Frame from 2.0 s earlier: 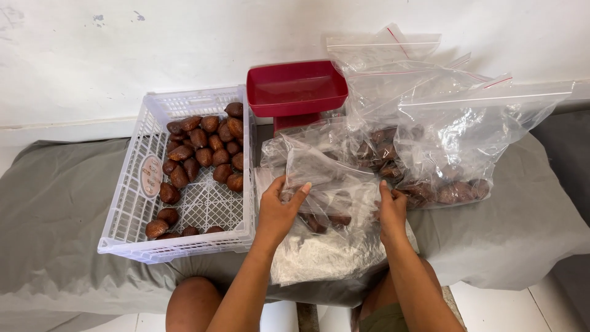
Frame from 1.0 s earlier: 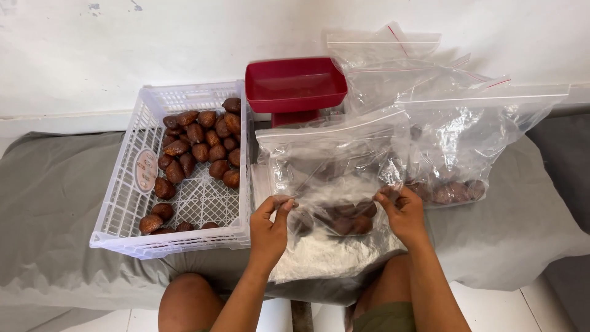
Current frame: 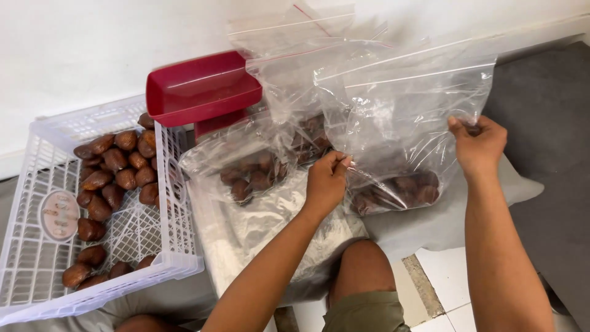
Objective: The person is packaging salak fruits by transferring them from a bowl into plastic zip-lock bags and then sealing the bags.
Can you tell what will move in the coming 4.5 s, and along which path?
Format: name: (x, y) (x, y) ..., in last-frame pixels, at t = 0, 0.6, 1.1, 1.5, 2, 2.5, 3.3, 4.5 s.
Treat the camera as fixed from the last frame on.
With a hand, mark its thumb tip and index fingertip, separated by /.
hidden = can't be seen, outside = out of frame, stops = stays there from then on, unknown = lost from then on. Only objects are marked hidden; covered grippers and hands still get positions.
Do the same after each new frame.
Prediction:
clear zip-lock bag of salak fruits: (410, 143) (402, 149) (409, 148) (411, 151) (381, 163) stops
brown salak fruit: hidden hidden hidden hidden hidden hidden (151, 198) (106, 177)
left hand: (347, 162)/(351, 163) (337, 182)/(332, 170) (341, 209)/(341, 185) (337, 207)/(333, 177) (202, 211)/(193, 179) (115, 192)/(119, 184) (141, 231)/(142, 216) (74, 178)/(100, 178)
right hand: (452, 122)/(457, 125) (430, 147)/(470, 124) (346, 206)/(364, 173) (350, 183)/(368, 150) (216, 194)/(216, 162) (124, 184)/(127, 169) (178, 218)/(160, 186) (94, 197)/(100, 172)

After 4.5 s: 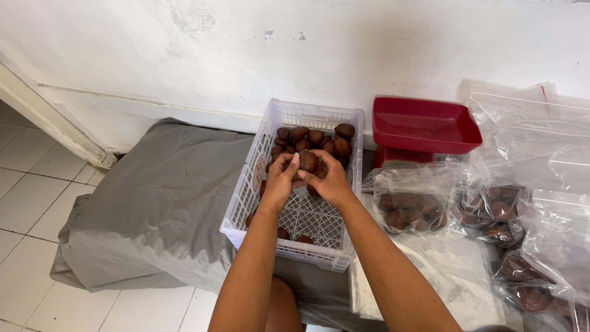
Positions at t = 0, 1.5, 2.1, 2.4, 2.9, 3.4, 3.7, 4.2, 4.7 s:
brown salak fruit: (308, 161) (385, 122) (385, 123) (384, 122) (387, 120) (390, 115) stops
left hand: (295, 153)/(302, 160) (385, 134)/(381, 122) (384, 137)/(383, 133) (385, 139)/(384, 133) (383, 142)/(386, 132) (301, 175)/(303, 171) (300, 201)/(296, 193) (300, 208)/(295, 202) (303, 190)/(299, 194)
right hand: (298, 173)/(305, 155) (383, 130)/(389, 118) (400, 133)/(391, 115) (400, 134)/(388, 127) (405, 130)/(391, 124) (315, 158)/(306, 153) (312, 198)/(308, 176) (320, 217)/(309, 201) (303, 206)/(300, 191)

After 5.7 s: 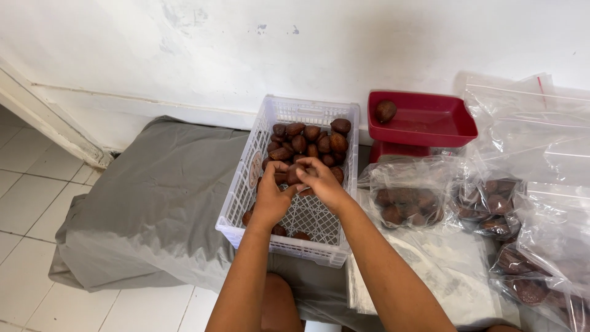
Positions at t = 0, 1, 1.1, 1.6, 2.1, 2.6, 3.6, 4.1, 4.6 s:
brown salak fruit: (297, 173) (411, 112) (406, 116) (390, 120) stops
left hand: (300, 184)/(289, 169) (393, 131)/(386, 109) (384, 134)/(381, 117) (375, 144)/(382, 127) (370, 146)/(378, 124) (281, 190)/(278, 175) (286, 200)/(277, 198) (285, 212)/(273, 213) (284, 221)/(278, 219)
right hand: (297, 169)/(297, 162) (414, 113)/(420, 104) (409, 117)/(415, 110) (386, 124)/(390, 119) (390, 120)/(391, 114) (298, 172)/(299, 170) (290, 225)/(291, 203) (297, 226)/(294, 207) (296, 225)/(294, 211)

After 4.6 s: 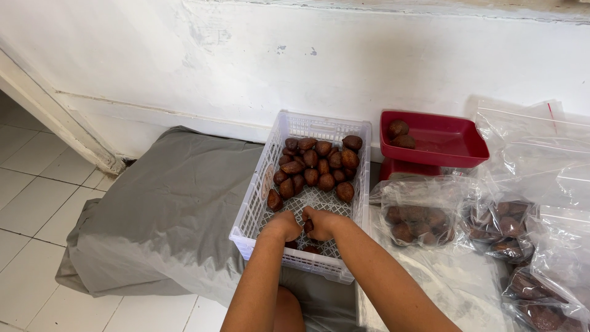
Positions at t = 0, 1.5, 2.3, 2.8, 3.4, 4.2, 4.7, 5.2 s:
brown salak fruit: (308, 226) (354, 167) (424, 129) (417, 132) (426, 128) stops
left hand: (295, 231)/(289, 228) (358, 185)/(345, 153) (412, 137)/(407, 130) (415, 135)/(412, 130) (302, 192)/(303, 184) (303, 226)/(299, 212) (305, 230)/(302, 215) (304, 227)/(304, 219)
right hand: (308, 235)/(306, 221) (351, 174)/(359, 160) (425, 133)/(435, 126) (433, 127)/(432, 121) (314, 179)/(313, 173) (314, 232)/(311, 212) (313, 226)/(315, 214) (308, 236)/(311, 221)

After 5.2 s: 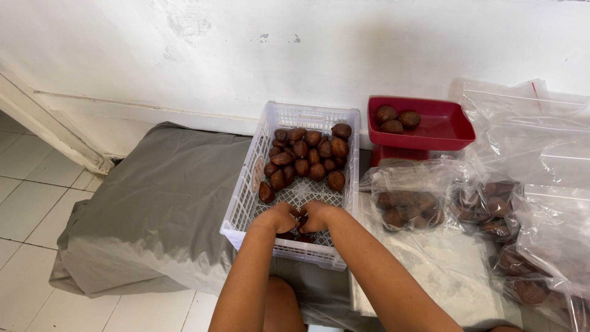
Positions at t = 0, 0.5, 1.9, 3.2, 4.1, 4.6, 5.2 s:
brown salak fruit: (300, 216) (296, 209) (389, 152) (400, 128) stops
brown salak fruit: hidden hidden hidden hidden (302, 239) (300, 235) (296, 195)
left hand: (293, 224)/(294, 216) (292, 220)/(292, 205) (380, 165)/(377, 152) (394, 154)/(390, 122) (286, 231)/(282, 232) (287, 239)/(284, 237) (289, 187)/(292, 191)
right hand: (299, 232)/(301, 217) (295, 205)/(304, 205) (380, 152)/(389, 144) (410, 125)/(410, 119) (305, 222)/(299, 218) (305, 255)/(306, 240) (286, 201)/(295, 188)

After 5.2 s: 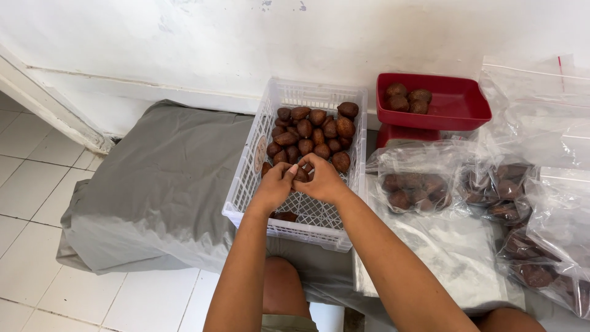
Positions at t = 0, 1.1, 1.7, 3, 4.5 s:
brown salak fruit: (301, 174) (300, 168) (354, 159) (434, 101) (438, 100)
left hand: (293, 167)/(296, 171) (286, 157)/(297, 172) (345, 157)/(347, 156) (413, 108)/(409, 102) (271, 216)/(275, 217)
right hand: (290, 181)/(299, 167) (294, 171)/(295, 164) (343, 168)/(359, 149) (441, 103)/(444, 90) (299, 223)/(296, 211)

